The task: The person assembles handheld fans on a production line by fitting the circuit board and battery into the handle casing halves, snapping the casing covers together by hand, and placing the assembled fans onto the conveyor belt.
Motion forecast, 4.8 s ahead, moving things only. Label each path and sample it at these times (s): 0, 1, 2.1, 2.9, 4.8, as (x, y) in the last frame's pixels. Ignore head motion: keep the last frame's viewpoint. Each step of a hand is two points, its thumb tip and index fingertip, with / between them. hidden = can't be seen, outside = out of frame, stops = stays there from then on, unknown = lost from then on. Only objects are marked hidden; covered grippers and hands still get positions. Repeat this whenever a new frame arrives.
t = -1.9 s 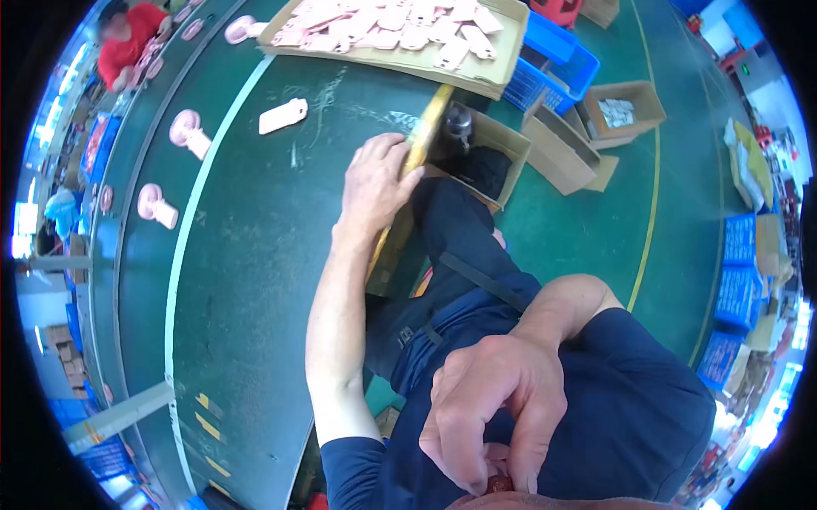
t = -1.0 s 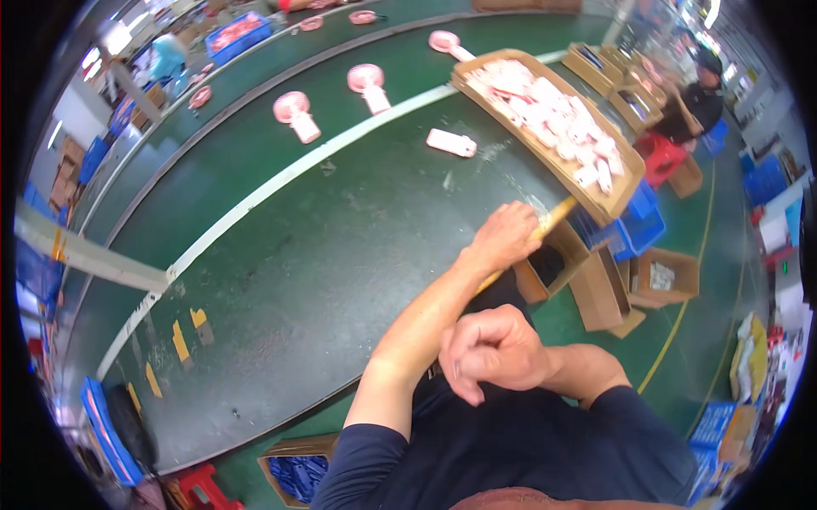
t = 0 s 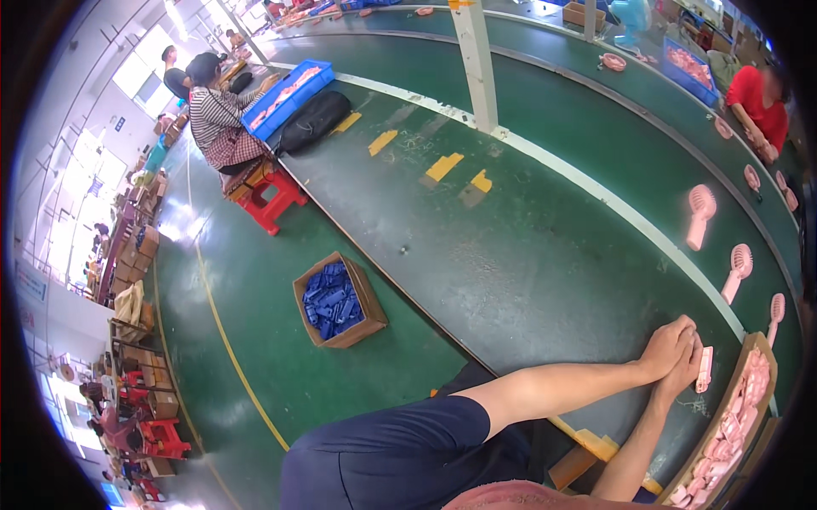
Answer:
left hand: (690, 329)/(690, 328) (690, 328)/(690, 327) (682, 347)/(692, 335) stops
right hand: (692, 341)/(691, 330) (690, 338)/(692, 331) (691, 346)/(685, 343) (688, 350)/(681, 350) unknown

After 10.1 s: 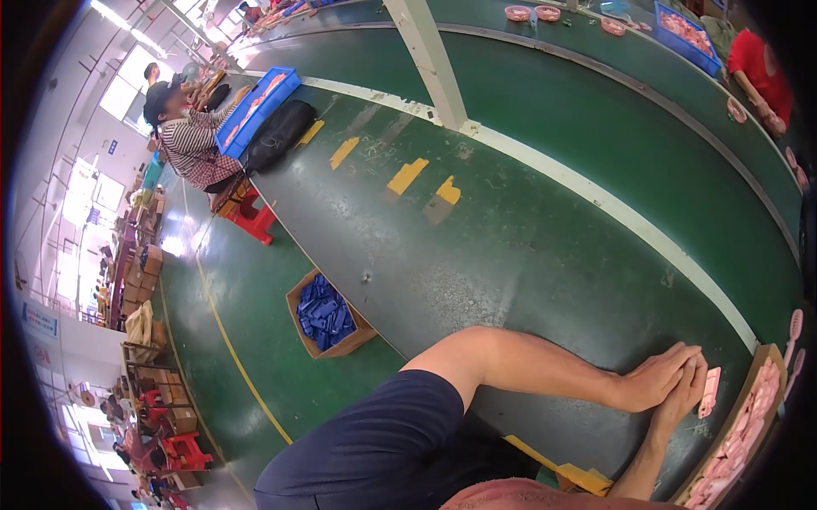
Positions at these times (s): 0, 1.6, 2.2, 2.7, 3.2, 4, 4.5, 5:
left hand: (679, 370)/(698, 345) (669, 358)/(688, 341) stops
right hand: (695, 359)/(686, 355) (680, 351)/(686, 337) stops

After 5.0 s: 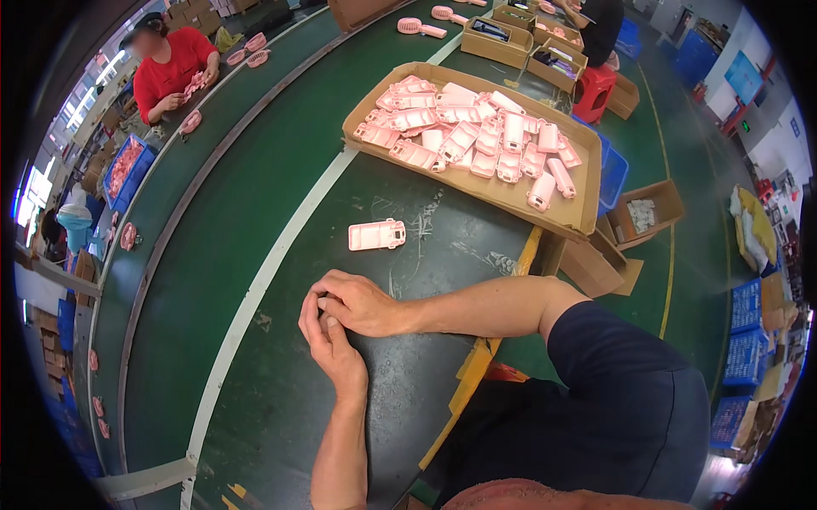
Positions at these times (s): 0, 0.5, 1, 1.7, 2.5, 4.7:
left hand: (328, 318)/(316, 293) (331, 317)/(317, 293) (347, 304)/(326, 283) (346, 291)/(329, 274) unknown

